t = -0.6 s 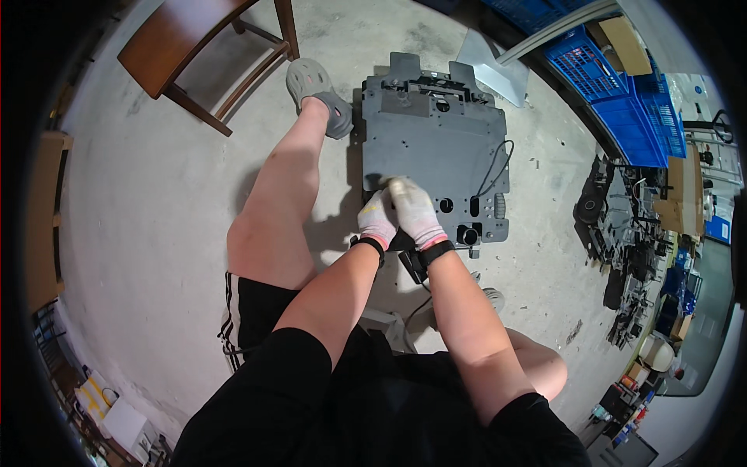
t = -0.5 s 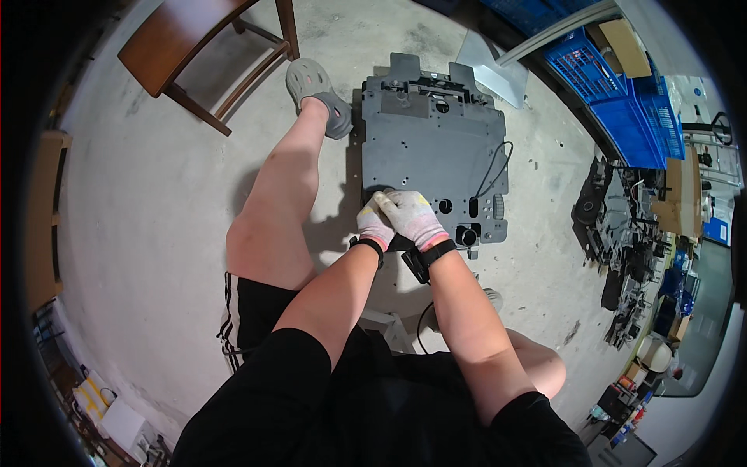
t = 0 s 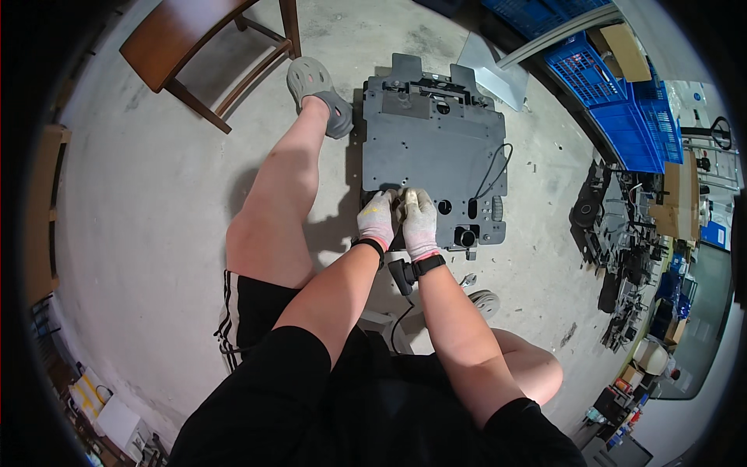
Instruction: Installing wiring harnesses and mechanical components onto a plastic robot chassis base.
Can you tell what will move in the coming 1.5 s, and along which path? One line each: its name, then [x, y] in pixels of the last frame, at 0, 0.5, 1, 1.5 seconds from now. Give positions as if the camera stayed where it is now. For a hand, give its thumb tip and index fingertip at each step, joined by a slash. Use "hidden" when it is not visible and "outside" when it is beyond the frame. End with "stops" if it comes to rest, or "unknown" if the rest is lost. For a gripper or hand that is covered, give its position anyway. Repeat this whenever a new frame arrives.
left hand: [395, 201]/[397, 197] [400, 197]/[392, 196] [398, 186]/[393, 192] [385, 195]/[390, 194]
right hand: [408, 193]/[399, 197] [460, 193]/[441, 201] [441, 203]/[431, 210] [415, 199]/[413, 206]

